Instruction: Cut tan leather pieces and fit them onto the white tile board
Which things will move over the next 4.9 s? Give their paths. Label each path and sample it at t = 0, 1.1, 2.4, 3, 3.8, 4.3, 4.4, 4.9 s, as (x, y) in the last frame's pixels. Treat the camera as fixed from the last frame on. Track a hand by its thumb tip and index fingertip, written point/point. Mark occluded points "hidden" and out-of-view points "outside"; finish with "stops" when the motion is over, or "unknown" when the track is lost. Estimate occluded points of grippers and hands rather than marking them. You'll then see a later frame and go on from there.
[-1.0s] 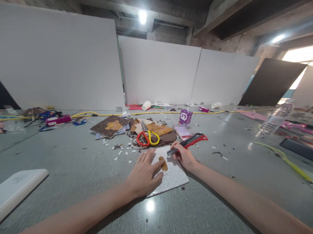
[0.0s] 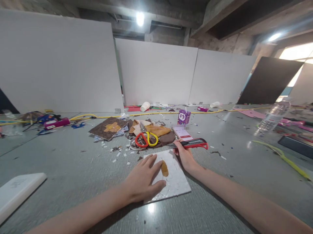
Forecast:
red and black utility knife: (191, 144) (180, 153) (186, 147) (180, 154) (189, 149) (182, 149) (182, 150) (180, 154)
white tile board: (166, 175) (159, 182) (158, 181) (157, 182) (159, 181) (165, 179) stops
left hand: (164, 182)/(164, 164) (163, 177)/(160, 158) (154, 166)/(149, 147) (156, 158)/(157, 162) (153, 167)/(159, 161) (157, 171)/(158, 163) stops
right hand: (175, 142)/(176, 145) (163, 154)/(161, 154) (167, 146)/(167, 148) (161, 156)/(158, 152) (167, 146)/(165, 146) (164, 152)/(161, 154) (164, 153)/(161, 155) (162, 158)/(159, 157)

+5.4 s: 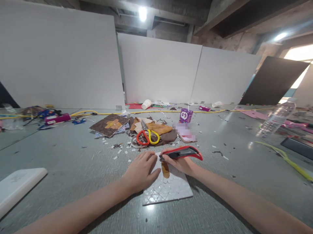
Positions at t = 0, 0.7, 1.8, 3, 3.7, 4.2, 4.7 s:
red and black utility knife: (183, 153) (182, 153) (187, 147) (178, 149) (173, 157) (172, 161) (186, 142)
right hand: (165, 156)/(160, 156) (164, 156)/(161, 157) (167, 151)/(164, 153) (165, 153)/(167, 158) (163, 158)/(166, 162) (162, 161)/(165, 164) (172, 145)/(170, 150)

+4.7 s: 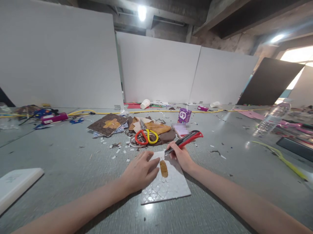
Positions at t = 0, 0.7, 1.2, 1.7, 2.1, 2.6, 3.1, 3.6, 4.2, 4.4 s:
red and black utility knife: (185, 141) (185, 132) (195, 155) (200, 157) (192, 150) stops
white tile board: (164, 177) (164, 177) (160, 176) stops
scissors with red and yellow handles: (146, 135) (146, 135) (146, 135) (146, 135) (146, 132) (144, 127) (118, 107) (128, 111) (142, 128) (141, 131)
large tan leather sheet: (158, 127) (158, 127) (158, 127) (158, 127) (156, 126) (156, 126) (152, 129) (153, 117) (161, 123) (161, 126)
left hand: (157, 168)/(161, 163) (157, 168)/(162, 163) (156, 169)/(156, 152) (155, 185)/(158, 155) (154, 141)/(149, 135) (153, 134)/(152, 135) (114, 104)/(119, 110) (130, 112)/(132, 116) (146, 137)/(144, 140) (147, 142)/(141, 144)
right hand: (170, 145)/(169, 150) (168, 144)/(167, 147) (177, 147)/(175, 149) (183, 149)/(177, 150) (163, 127)/(160, 128) (160, 125)/(159, 124) (161, 124)/(158, 120) (169, 106)/(164, 105) (169, 115)/(166, 111) (167, 120)/(164, 115)

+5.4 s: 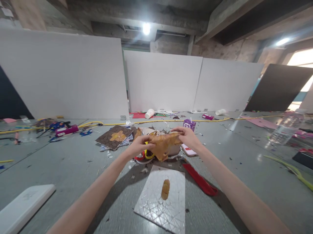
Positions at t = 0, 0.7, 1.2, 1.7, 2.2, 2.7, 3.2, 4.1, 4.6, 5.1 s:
large tan leather sheet: (164, 144) (154, 144) (153, 137) (147, 145) (148, 145) (149, 146) (148, 146) (146, 139) (148, 146) (159, 143)
left hand: (154, 145)/(152, 146) (137, 135)/(140, 133) (146, 131)/(149, 130) (142, 133)/(144, 134) (144, 134)/(145, 135) (146, 137)/(147, 137) (145, 132)/(146, 134) (139, 123)/(151, 131) (140, 132)/(137, 131) (162, 144)/(159, 136)
right hand: (181, 138)/(170, 133) (179, 130)/(175, 127) (166, 128)/(162, 127) (186, 170)/(191, 165) (190, 161)/(188, 161) (186, 160)/(183, 160) (172, 146)/(169, 146) (154, 145)/(151, 155) (157, 143)/(155, 139) (160, 137)/(160, 137)

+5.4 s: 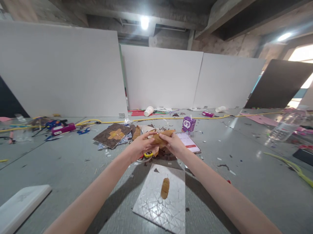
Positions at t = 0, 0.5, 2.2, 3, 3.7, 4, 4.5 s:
scissors with red and yellow handles: (146, 155) (146, 155) (188, 125) (177, 139) (179, 139) (177, 141) (174, 147)
large tan leather sheet: (158, 139) (157, 139) (148, 111) (159, 139) (161, 142) (161, 143) (158, 145)
left hand: (157, 139)/(157, 132) (155, 140)/(155, 136) (147, 113)/(147, 109) (162, 142)/(161, 133) (165, 144)/(163, 141) (163, 146)/(162, 144) (163, 151)/(163, 148)
right hand: (159, 135)/(161, 132) (159, 135)/(160, 133) (180, 129)/(185, 132) (171, 135)/(168, 147) (170, 143)/(173, 143) (168, 145)/(172, 145) (167, 149)/(169, 149)

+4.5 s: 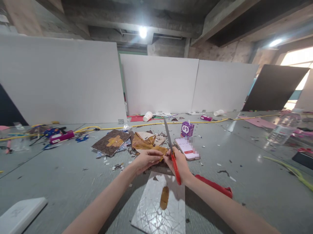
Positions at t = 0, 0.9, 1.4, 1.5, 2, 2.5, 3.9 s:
scissors with red and yellow handles: (173, 155) (176, 151) (174, 147) (174, 149) (186, 158) (183, 159) (184, 161)
large tan leather sheet: (157, 152) (158, 151) (153, 145) (152, 146) (148, 146) (149, 147) (152, 147)
left hand: (162, 159)/(162, 155) (163, 157)/(164, 149) (155, 147)/(155, 139) (154, 146)/(153, 139) (152, 144)/(149, 137) (152, 145)/(150, 137) (154, 149)/(154, 139)
right hand: (166, 156)/(168, 156) (165, 153)/(170, 154) (166, 150)/(168, 156) (169, 150)/(172, 161) (182, 155)/(195, 173) (178, 156)/(193, 167) (177, 164)/(195, 171)

